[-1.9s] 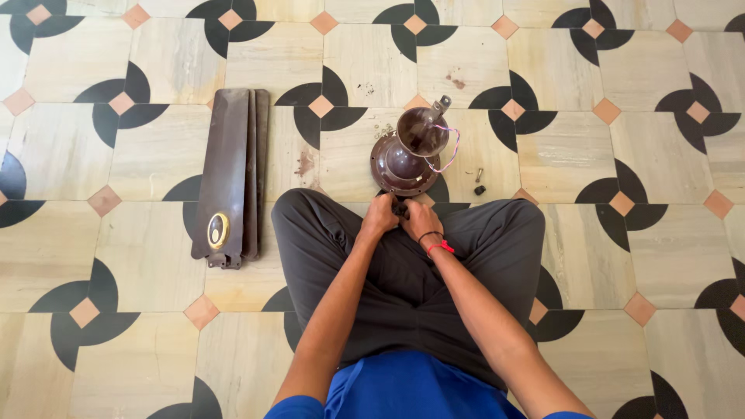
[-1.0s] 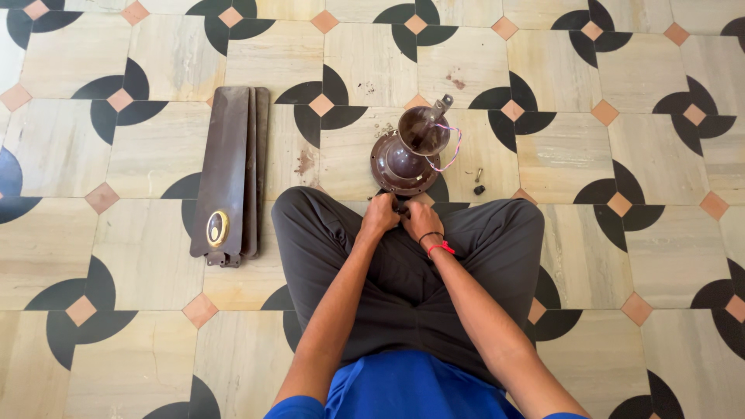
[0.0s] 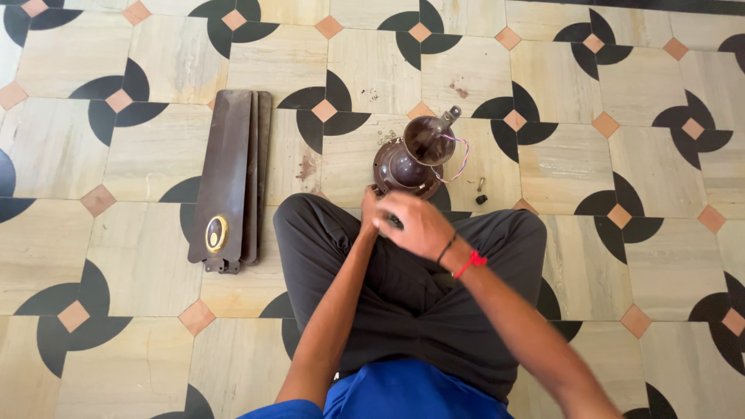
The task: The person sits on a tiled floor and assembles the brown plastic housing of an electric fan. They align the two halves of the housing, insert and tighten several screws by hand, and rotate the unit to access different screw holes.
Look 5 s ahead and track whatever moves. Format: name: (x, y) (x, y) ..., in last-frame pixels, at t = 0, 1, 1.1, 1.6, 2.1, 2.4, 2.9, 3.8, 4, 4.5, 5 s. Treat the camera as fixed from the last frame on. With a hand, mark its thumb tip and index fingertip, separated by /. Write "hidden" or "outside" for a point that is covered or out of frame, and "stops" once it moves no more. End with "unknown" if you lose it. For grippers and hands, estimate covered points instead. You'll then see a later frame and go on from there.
brown fan motor housing with downrod: (413, 161) (425, 162) (428, 162) (449, 164) (466, 165) (468, 163) (458, 178) (420, 179) (422, 175) (420, 170) (418, 165)
left hand: (386, 192)/(377, 188) (388, 189)/(387, 179) (390, 188)/(388, 177) (410, 186)/(404, 172) (419, 193)/(412, 177) (414, 198)/(406, 184) (404, 189)/(395, 179) (389, 158)/(379, 148) (397, 146)/(385, 141) (391, 139)/(380, 141) (385, 137)/(384, 143)
right hand: (383, 224)/(385, 214) (466, 137)/(470, 145) (473, 139)/(478, 146) (510, 157)/(514, 160) (507, 177)/(525, 178) (497, 180)/(516, 181) (482, 195)/(493, 191) (460, 187)/(461, 177) (464, 184)/(466, 172) (481, 174)/(487, 155) (467, 202)/(468, 199)

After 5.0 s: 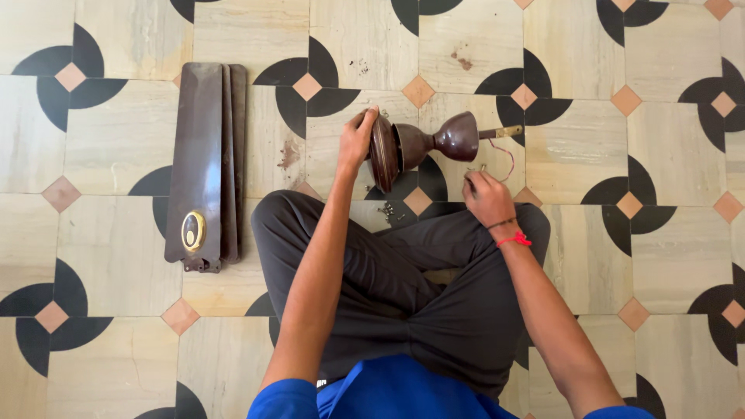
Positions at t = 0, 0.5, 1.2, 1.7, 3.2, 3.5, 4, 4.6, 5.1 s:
brown fan motor housing with downrod: (412, 145) (405, 138) (422, 149) (428, 155) (428, 153) (421, 146) (419, 144) (422, 146) (429, 151)
small metal screw: hidden hidden hidden hidden (431, 187) (420, 197) (420, 197) (424, 193) (431, 196)
left hand: (373, 110)/(372, 112) (358, 105)/(366, 120) (391, 112)/(376, 113) (415, 127)/(398, 111) (423, 183)/(397, 113) (415, 172)/(383, 109) (410, 163)/(375, 106) (421, 169)/(382, 110) (433, 182)/(399, 114)
right hand: (468, 184)/(469, 179) (476, 176)/(473, 174) (471, 182)/(473, 174) (462, 189)/(463, 184) (437, 188)/(433, 185) (428, 196)/(424, 194) (420, 202)/(420, 195) (425, 201)/(427, 188) (435, 204)/(434, 194)

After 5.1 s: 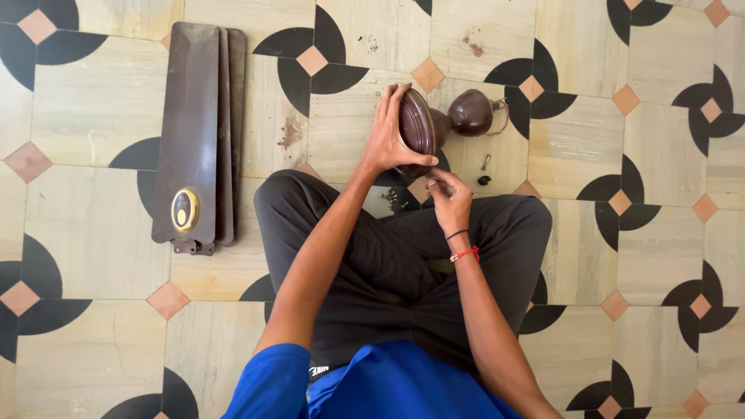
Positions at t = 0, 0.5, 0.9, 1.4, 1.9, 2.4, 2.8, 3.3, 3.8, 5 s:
small metal screw: (428, 173) (440, 155) (437, 154) (436, 154) (435, 154) (435, 154) (435, 156) (435, 152) (434, 147) hidden
left hand: (435, 160)/(405, 84) (431, 173)/(413, 93) (432, 167)/(406, 89) (432, 165)/(407, 88) (431, 163)/(409, 89) (431, 162)/(403, 87) (431, 164)/(407, 88) (432, 160)/(408, 86) (435, 155)/(403, 84) (418, 149)/(394, 74)
right hand: (432, 182)/(431, 171) (444, 160)/(449, 150) (439, 156)/(448, 146) (436, 157)/(444, 146) (439, 145)/(441, 138) (439, 154)/(455, 165) (439, 156)/(461, 154) (437, 152)/(463, 145) (436, 148)/(458, 144) (448, 155)/(462, 157)

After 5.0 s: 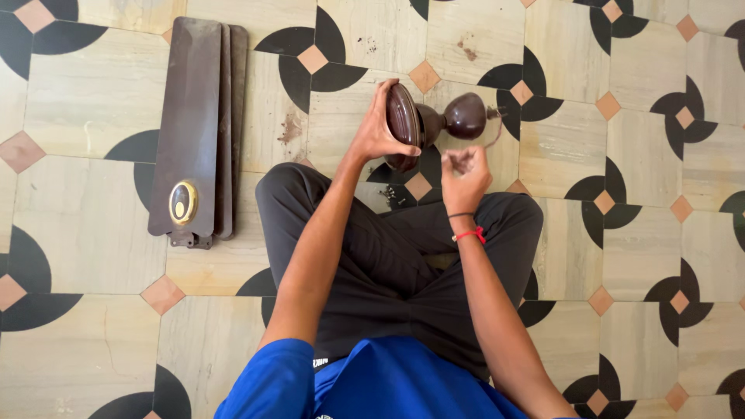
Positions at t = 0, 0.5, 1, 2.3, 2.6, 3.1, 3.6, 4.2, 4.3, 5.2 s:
left hand: (417, 150)/(395, 77) (409, 151)/(397, 77) (409, 152)/(397, 80) (409, 147)/(391, 75) (410, 149)/(390, 75) (408, 150)/(395, 77) (409, 148)/(395, 76) (409, 146)/(393, 77) (411, 148)/(396, 78) (402, 131)/(381, 70)
right hand: (445, 156)/(458, 159) (427, 141)/(438, 135) (411, 113)/(416, 85) (402, 177)/(404, 93) (404, 175)/(403, 87) (404, 170)/(403, 81) (406, 167)/(400, 79) (411, 160)/(397, 78) (413, 162)/(402, 79) (406, 170)/(403, 101)

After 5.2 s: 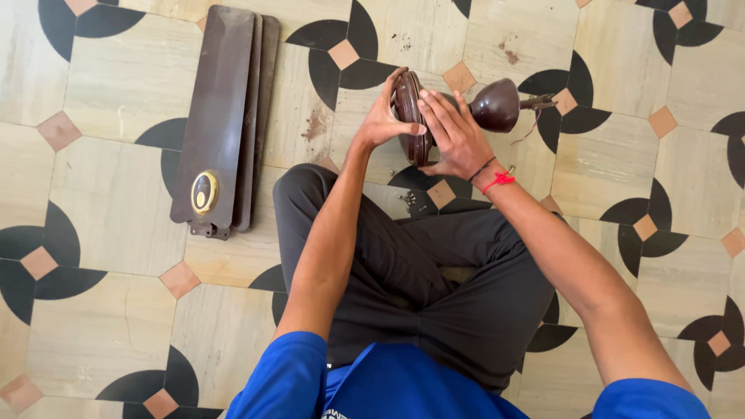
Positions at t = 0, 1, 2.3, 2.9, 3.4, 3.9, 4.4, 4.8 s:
brown fan motor housing with downrod: (442, 116) (446, 131) (444, 138) (442, 140) (442, 146) stops
left hand: (422, 131)/(404, 66) (428, 142)/(415, 80) (416, 125)/(417, 85) (418, 127)/(420, 88) (417, 130)/(420, 96) stops
right hand: (422, 172)/(423, 101) (433, 149)/(428, 76) (450, 134)/(463, 81) (498, 186)/(503, 176) (480, 184)/(489, 174) (482, 183)/(488, 170) (491, 194)/(496, 180) (511, 168)/(520, 146)

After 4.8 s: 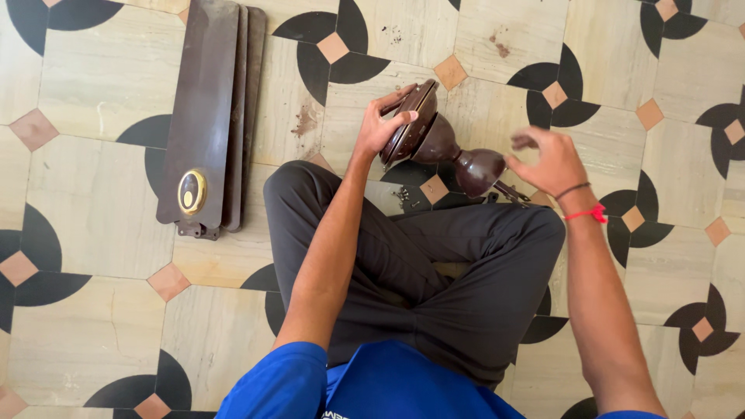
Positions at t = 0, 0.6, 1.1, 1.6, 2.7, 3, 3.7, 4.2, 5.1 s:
brown fan motor housing with downrod: (435, 140) (439, 140) (438, 137) (445, 139) (443, 145) stops
left hand: (411, 118)/(413, 87) (413, 116)/(412, 87) (414, 108)/(414, 87) (419, 105)/(417, 89) (425, 109)/(422, 91) (429, 111)/(426, 91) (435, 119)/(432, 96) stops
right hand: (500, 161)/(509, 139) (394, 161)/(436, 74) (395, 161)/(429, 75) (400, 172)/(424, 91) (410, 152)/(441, 78) (405, 158)/(443, 90) (409, 171)/(438, 130) (413, 202)/(423, 195) (436, 137)/(447, 95)

